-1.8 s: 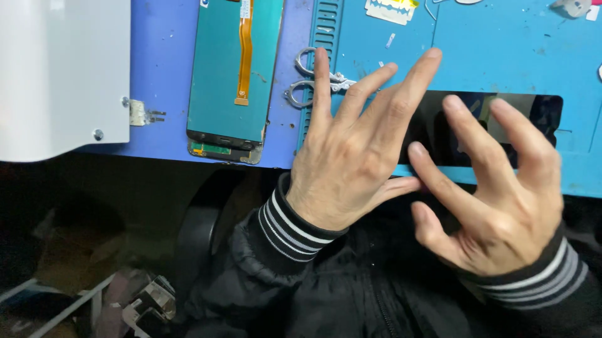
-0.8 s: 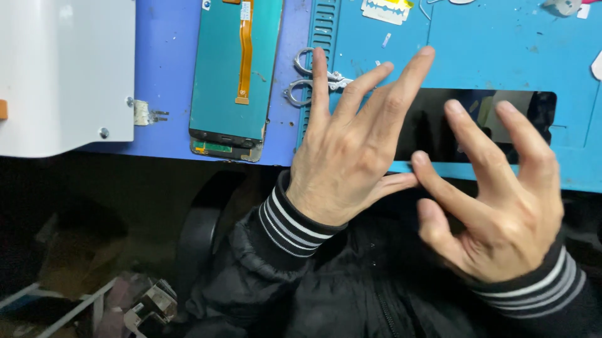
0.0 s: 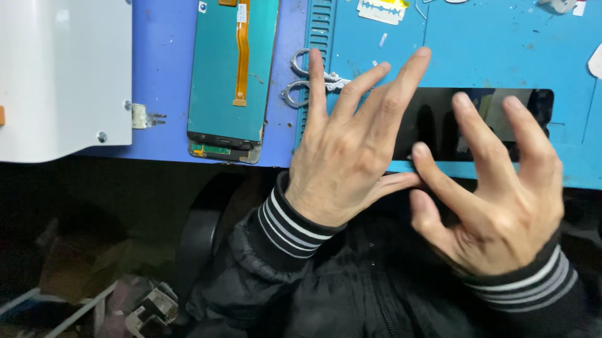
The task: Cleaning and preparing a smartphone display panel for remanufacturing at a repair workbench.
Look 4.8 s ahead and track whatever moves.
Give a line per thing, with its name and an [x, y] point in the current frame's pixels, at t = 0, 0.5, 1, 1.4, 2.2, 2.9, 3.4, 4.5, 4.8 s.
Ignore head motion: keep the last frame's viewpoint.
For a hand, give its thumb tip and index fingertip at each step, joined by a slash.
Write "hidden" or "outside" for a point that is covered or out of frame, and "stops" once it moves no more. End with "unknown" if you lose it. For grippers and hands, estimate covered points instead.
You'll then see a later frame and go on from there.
small whitish adhesive scrap: [411, 158] [413, 160] [413, 154] [412, 137] [410, 137] [407, 138] [408, 142] [411, 135] [416, 142]
right hand: [415, 192]/[418, 154] [431, 194]/[422, 159] [417, 192]/[420, 158] [411, 173]/[421, 137] [400, 176]/[422, 133] [406, 174]/[418, 136] [409, 179]/[416, 148] [414, 174]/[420, 141] [418, 180]/[418, 152]

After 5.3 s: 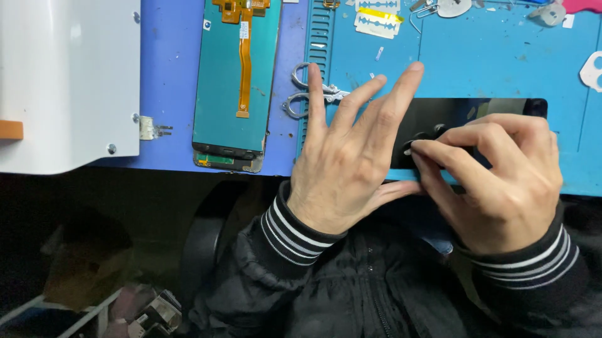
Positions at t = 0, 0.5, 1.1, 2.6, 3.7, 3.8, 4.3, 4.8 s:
small whitish adhesive scrap: [408, 151] [414, 137] hidden hidden [401, 111] stops
left hand: [427, 193]/[411, 78] [423, 196]/[413, 75] [446, 175]/[410, 76] [440, 169]/[404, 74] [438, 173]/[395, 63] [435, 180]/[394, 65] [434, 181]/[396, 70] [437, 166]/[396, 63]
right hand: [416, 142]/[425, 143] [427, 137]/[426, 131] [414, 166]/[416, 128] [402, 128]/[407, 92] [400, 151]/[409, 112] [395, 127]/[405, 86] [391, 132]/[405, 91] [401, 143]/[410, 111]

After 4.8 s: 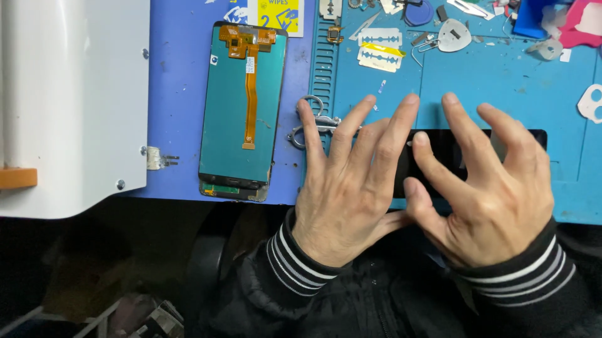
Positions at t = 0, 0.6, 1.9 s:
left hand: [446, 203]/[409, 106] [438, 206]/[405, 110] [429, 209]/[404, 107]
right hand: [410, 178]/[419, 145] [399, 170]/[411, 143] [411, 171]/[415, 138]

